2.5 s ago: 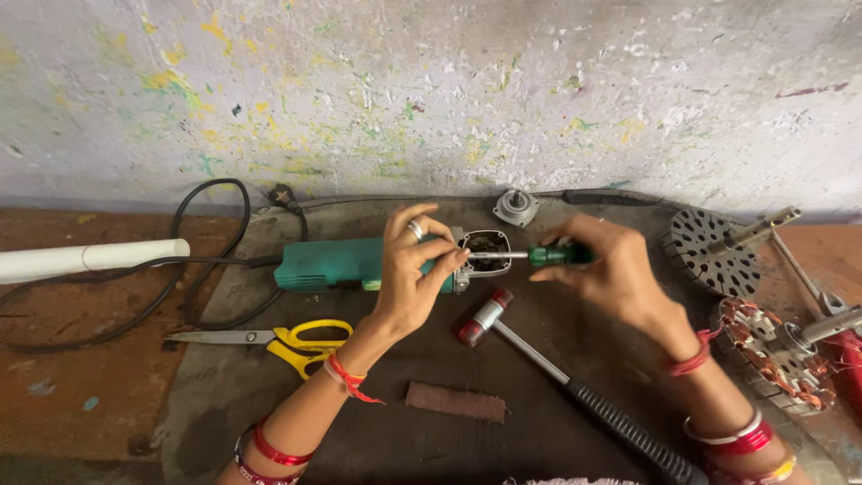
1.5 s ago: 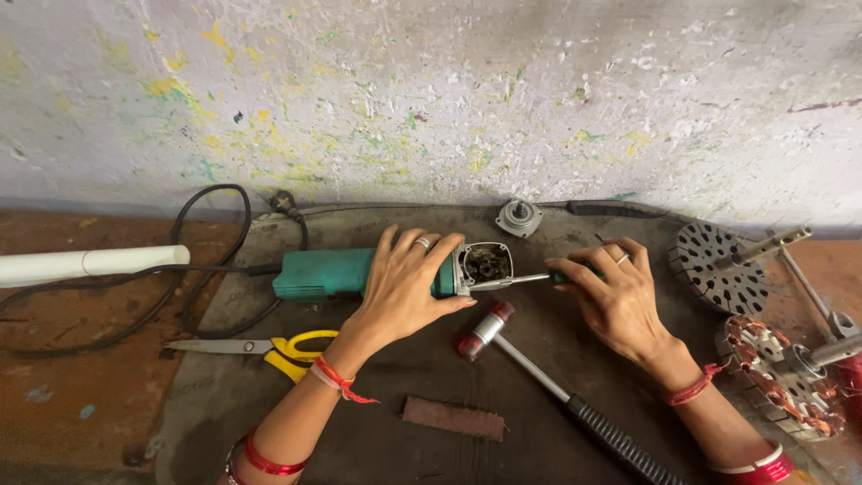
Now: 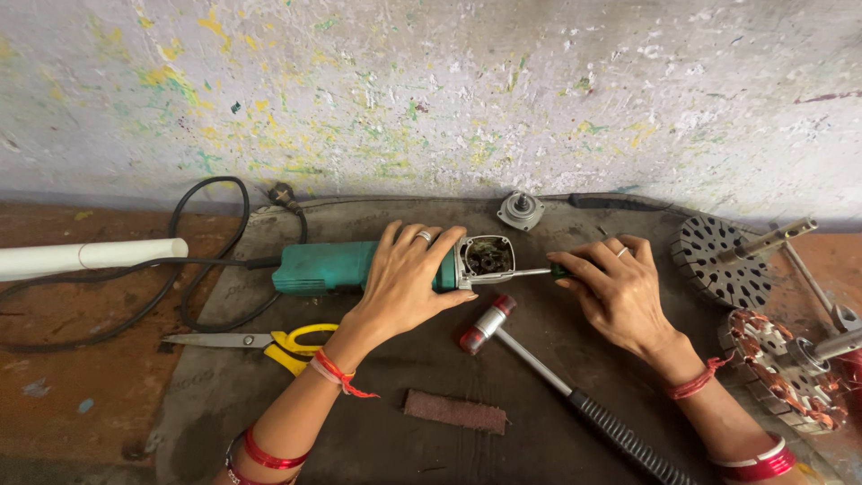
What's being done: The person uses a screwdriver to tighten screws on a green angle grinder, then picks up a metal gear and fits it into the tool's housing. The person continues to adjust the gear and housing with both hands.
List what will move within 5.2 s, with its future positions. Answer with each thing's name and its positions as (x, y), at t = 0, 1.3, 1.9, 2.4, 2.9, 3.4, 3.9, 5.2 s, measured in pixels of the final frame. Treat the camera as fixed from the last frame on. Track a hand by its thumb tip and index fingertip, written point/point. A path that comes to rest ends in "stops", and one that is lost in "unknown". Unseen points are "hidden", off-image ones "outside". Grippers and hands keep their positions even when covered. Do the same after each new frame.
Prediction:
right hand: (562, 282)/(555, 255) (553, 298)/(550, 269) (550, 297)/(553, 269) (542, 301)/(547, 268) (543, 311)/(553, 278) (549, 298)/(548, 266) (553, 296)/(552, 265) (546, 310)/(554, 274)

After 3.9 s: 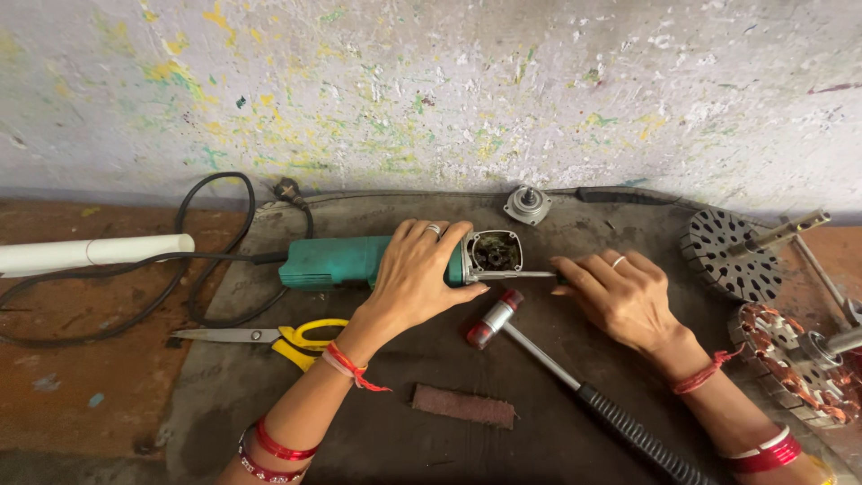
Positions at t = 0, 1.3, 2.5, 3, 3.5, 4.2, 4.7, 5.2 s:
right hand: (561, 289)/(560, 258) (554, 303)/(562, 268) (550, 294)/(560, 262) (554, 288)/(559, 265) (557, 289)/(559, 265) (561, 293)/(558, 266) (544, 292)/(544, 266) (546, 285)/(553, 267)

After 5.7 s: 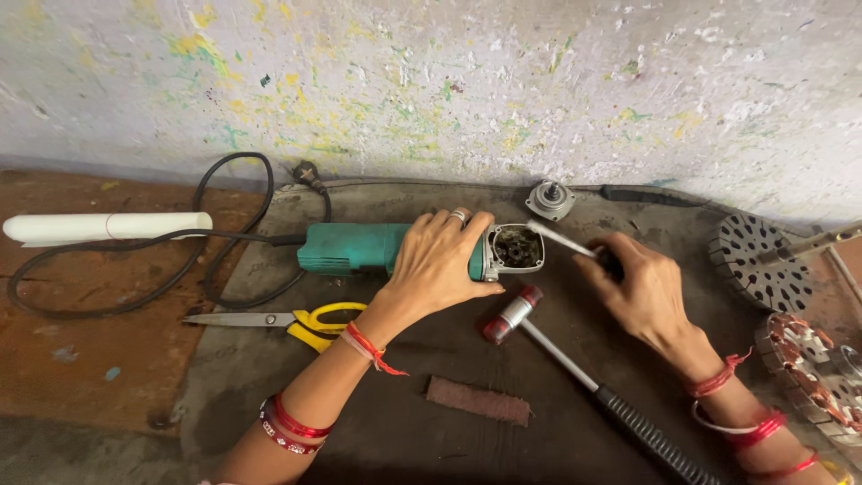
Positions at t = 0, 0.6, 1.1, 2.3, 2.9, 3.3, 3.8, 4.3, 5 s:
green angle grinder: (419, 249) (422, 257) (422, 257) (425, 252) (422, 283) (435, 250) (430, 274) (431, 260) (429, 256)
green-handled screwdriver: (587, 252) (603, 280) (633, 295) stops
small dark screw: hidden hidden hidden hidden hidden (617, 227) (579, 250) (529, 260) (506, 272)
left hand: (496, 289)/(484, 219) (505, 256)/(468, 163) (474, 126)/(478, 151) (464, 296)/(455, 223) (453, 318)/(452, 249) (471, 286)/(475, 216) (476, 334)/(494, 239) (491, 306)/(489, 218) (506, 297)/(501, 215)
right hand: (583, 262)/(595, 243) (604, 289)/(608, 261) (641, 236)/(639, 221) (645, 240)/(632, 232) (640, 240)/(633, 224) (633, 234)/(630, 221) (590, 260)/(586, 242) (537, 268)/(539, 256) (510, 277)/(512, 267)

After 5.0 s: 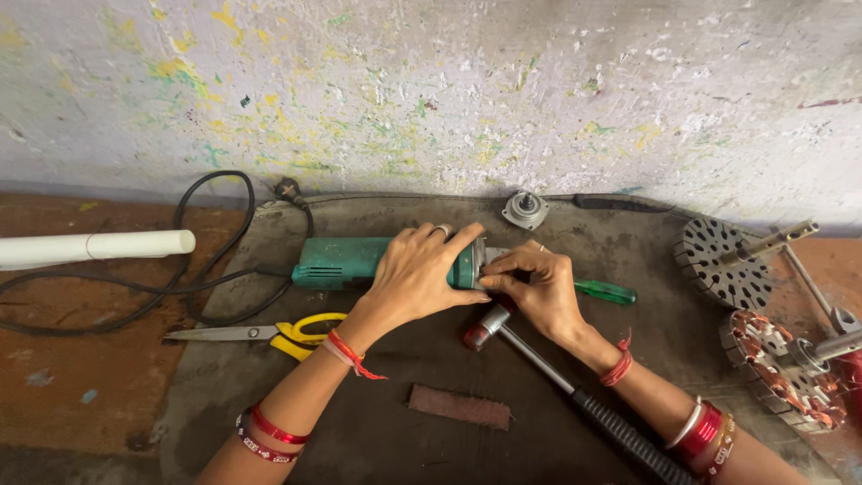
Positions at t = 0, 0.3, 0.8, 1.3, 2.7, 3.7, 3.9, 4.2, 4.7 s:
green-handled screwdriver: (582, 287) (582, 287) (582, 287) (582, 287) (582, 287) (567, 281) (590, 257) (577, 285) (578, 276)
left hand: (483, 300)/(475, 221) (483, 300)/(474, 221) (483, 300)/(474, 220) (483, 301)/(474, 222) (486, 296)/(471, 224) (486, 302)/(476, 222) (487, 300)/(474, 223) (486, 289)/(478, 222) (480, 279)/(477, 222)
right hand: (486, 281)/(488, 271) (484, 283)/(488, 272) (490, 286)/(490, 275) (487, 282)/(490, 269) (491, 273)/(493, 264) (563, 298)/(566, 265) (594, 266)/(594, 251) (581, 301)/(566, 278) (576, 294)/(560, 271)

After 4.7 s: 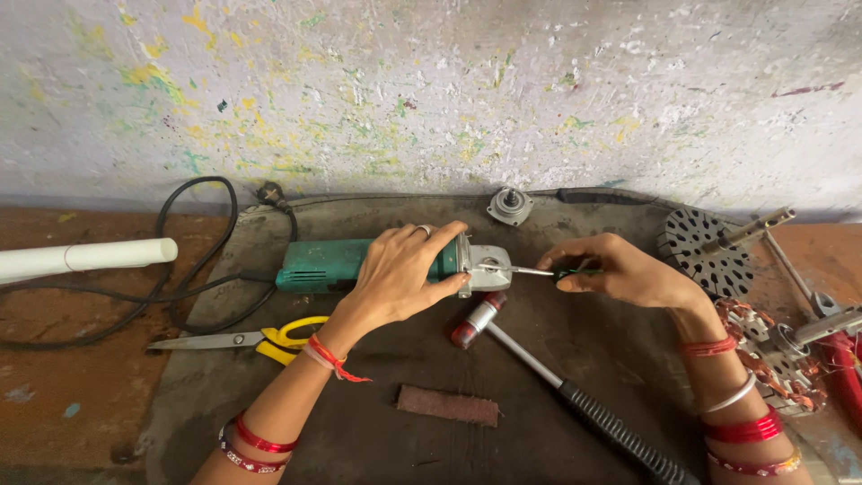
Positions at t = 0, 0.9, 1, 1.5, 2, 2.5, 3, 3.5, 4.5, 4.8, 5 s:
left hand: (463, 279)/(458, 222) (463, 279)/(459, 223) (463, 279)/(460, 223) (463, 281)/(460, 224) (468, 289)/(459, 224) (490, 283)/(478, 232) (505, 280)/(501, 269) (506, 272)/(500, 264) (464, 305)/(454, 213) (468, 303)/(459, 219) (469, 302)/(457, 220)
right hand: (560, 291)/(544, 269) (552, 287)/(535, 271) (552, 287)/(535, 271) (551, 280)/(532, 268) (543, 295)/(546, 266) (545, 280)/(533, 270) (583, 297)/(575, 255) (588, 249)/(582, 243) (555, 276)/(563, 253) (552, 286)/(559, 264) (553, 285)/(563, 259)

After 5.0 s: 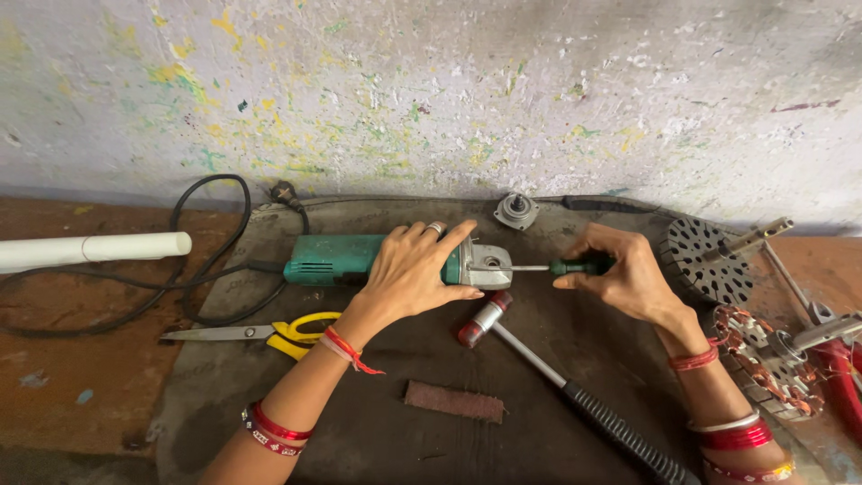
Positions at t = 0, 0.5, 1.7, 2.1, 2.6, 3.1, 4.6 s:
green-handled screwdriver: (552, 268) (552, 272) (551, 265) (549, 275) (552, 268) (551, 269) (544, 295)
left hand: (479, 298)/(469, 218) (478, 299)/(463, 221) (478, 297)/(464, 221) (478, 296)/(464, 221) (472, 293)/(462, 221) (481, 298)/(461, 216) (445, 298)/(435, 235)
right hand: (561, 283)/(570, 258) (556, 291)/(564, 264) (561, 275)/(561, 244) (553, 282)/(562, 276) (559, 279)/(571, 261) (554, 284)/(558, 253) (553, 298)/(549, 293)

